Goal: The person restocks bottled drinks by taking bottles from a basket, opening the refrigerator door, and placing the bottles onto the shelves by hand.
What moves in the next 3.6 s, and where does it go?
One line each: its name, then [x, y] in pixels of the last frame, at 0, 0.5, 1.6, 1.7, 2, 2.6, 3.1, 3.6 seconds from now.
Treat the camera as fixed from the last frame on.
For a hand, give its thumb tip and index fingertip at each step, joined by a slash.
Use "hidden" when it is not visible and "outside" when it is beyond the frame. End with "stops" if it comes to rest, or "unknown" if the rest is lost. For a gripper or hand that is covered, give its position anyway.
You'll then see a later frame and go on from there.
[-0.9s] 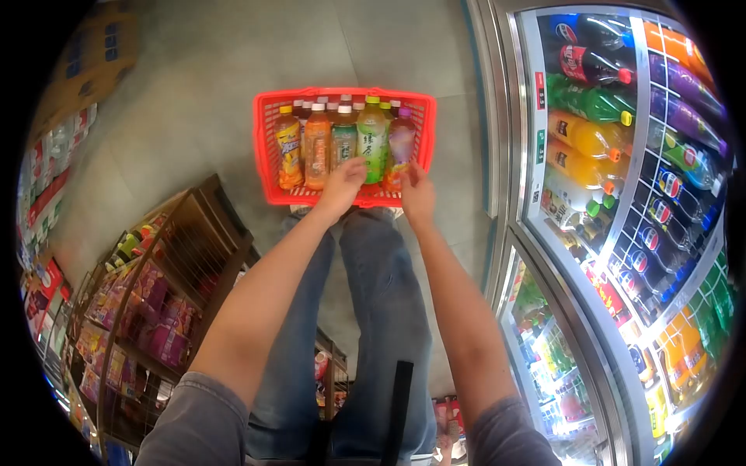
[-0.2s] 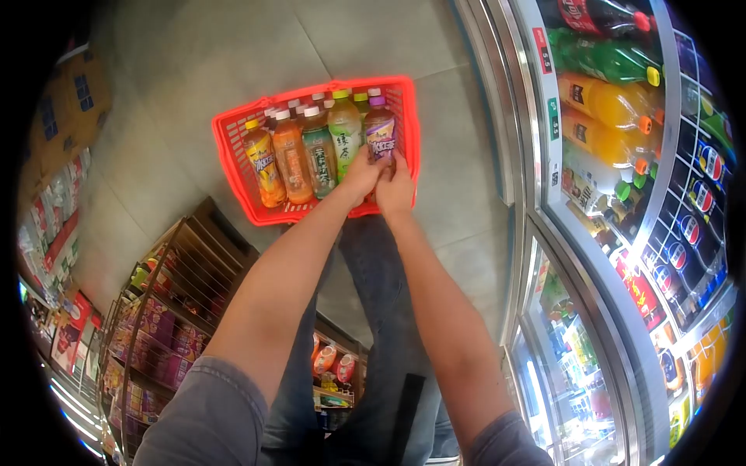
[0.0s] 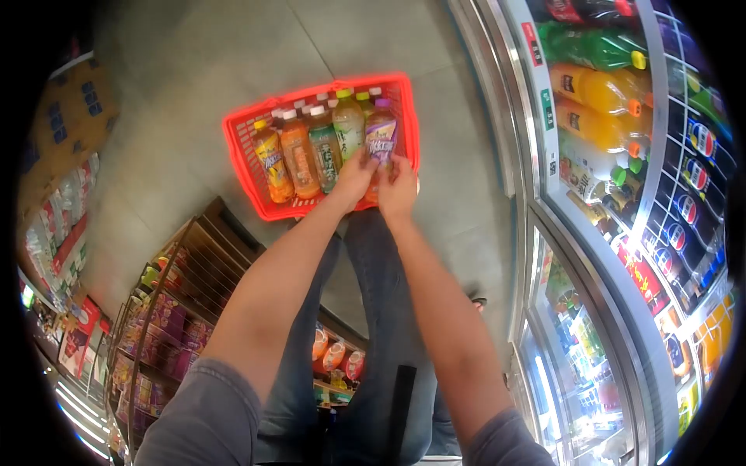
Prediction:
purple-capped iced tea bottle: [380, 143] [372, 264] hidden hidden hidden hidden hidden hidden
left hand: [376, 160]/[373, 150] [358, 301]/[351, 255] unknown
right hand: [384, 166]/[394, 153] [363, 307]/[387, 270] unknown

